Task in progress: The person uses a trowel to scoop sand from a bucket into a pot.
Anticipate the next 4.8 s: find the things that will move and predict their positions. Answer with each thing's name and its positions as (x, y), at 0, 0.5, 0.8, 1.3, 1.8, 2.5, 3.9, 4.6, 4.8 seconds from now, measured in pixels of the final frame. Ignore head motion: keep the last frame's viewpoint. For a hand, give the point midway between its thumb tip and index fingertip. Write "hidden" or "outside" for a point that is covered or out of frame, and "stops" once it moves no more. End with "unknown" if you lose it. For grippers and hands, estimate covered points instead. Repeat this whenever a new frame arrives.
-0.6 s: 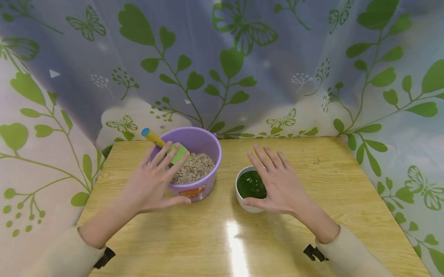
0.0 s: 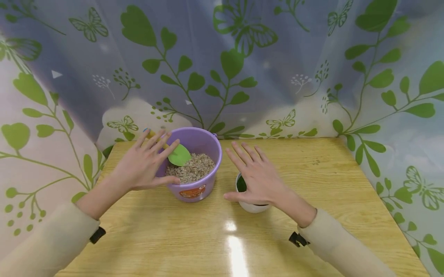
left hand: (181, 159) (179, 153) (177, 153) (174, 153) (174, 151) (171, 146) (174, 136) (176, 138) (177, 138)
right hand: (226, 168) (217, 164) (213, 162) stops

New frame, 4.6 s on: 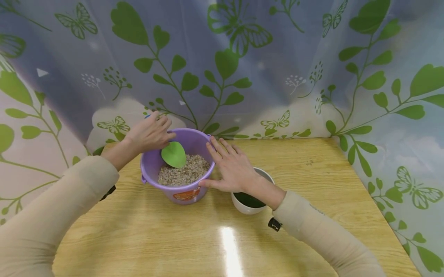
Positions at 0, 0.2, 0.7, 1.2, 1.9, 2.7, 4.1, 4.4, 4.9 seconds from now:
green toy trowel with yellow handle: (172, 152) (173, 152) (173, 153) (177, 160) (177, 163) (178, 166) (182, 168) stops
left hand: (169, 139) (170, 139) (171, 140) (176, 148) (177, 152) (178, 155) stops

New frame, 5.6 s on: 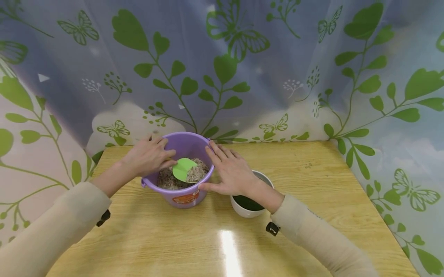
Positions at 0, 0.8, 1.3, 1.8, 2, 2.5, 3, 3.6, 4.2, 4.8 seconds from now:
green toy trowel with yellow handle: (181, 168) (181, 165) (178, 165) (179, 165) (179, 165) (187, 165) (201, 164) (219, 170) (230, 171) (230, 170)
left hand: (175, 159) (172, 157) (169, 158) (168, 157) (168, 157) (176, 158) (190, 156) (212, 158) (220, 160) (221, 159)
right hand: (204, 165) (212, 164) (224, 169) (235, 177) (241, 178) (246, 182) (251, 186) (256, 188) stops

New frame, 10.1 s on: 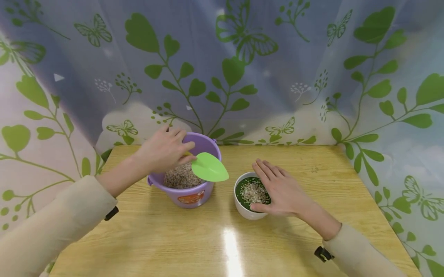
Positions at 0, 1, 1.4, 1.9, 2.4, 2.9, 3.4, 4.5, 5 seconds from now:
green toy trowel with yellow handle: (205, 165) (186, 157) (183, 152) (182, 148) (184, 152) (185, 151) (186, 152) (188, 155) (188, 158)
left hand: (193, 153) (177, 145) (175, 140) (176, 138) (178, 142) (180, 142) (182, 143) (184, 146) (185, 149)
right hand: (251, 182) (222, 170) (217, 165) (214, 160) (213, 160) unknown

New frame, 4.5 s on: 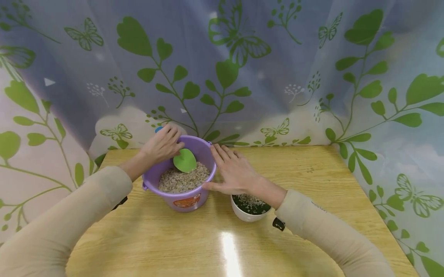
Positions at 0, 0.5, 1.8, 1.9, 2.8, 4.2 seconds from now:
green toy trowel with yellow handle: (183, 158) (184, 161) (185, 165) stops
left hand: (180, 149) (180, 152) (182, 155) stops

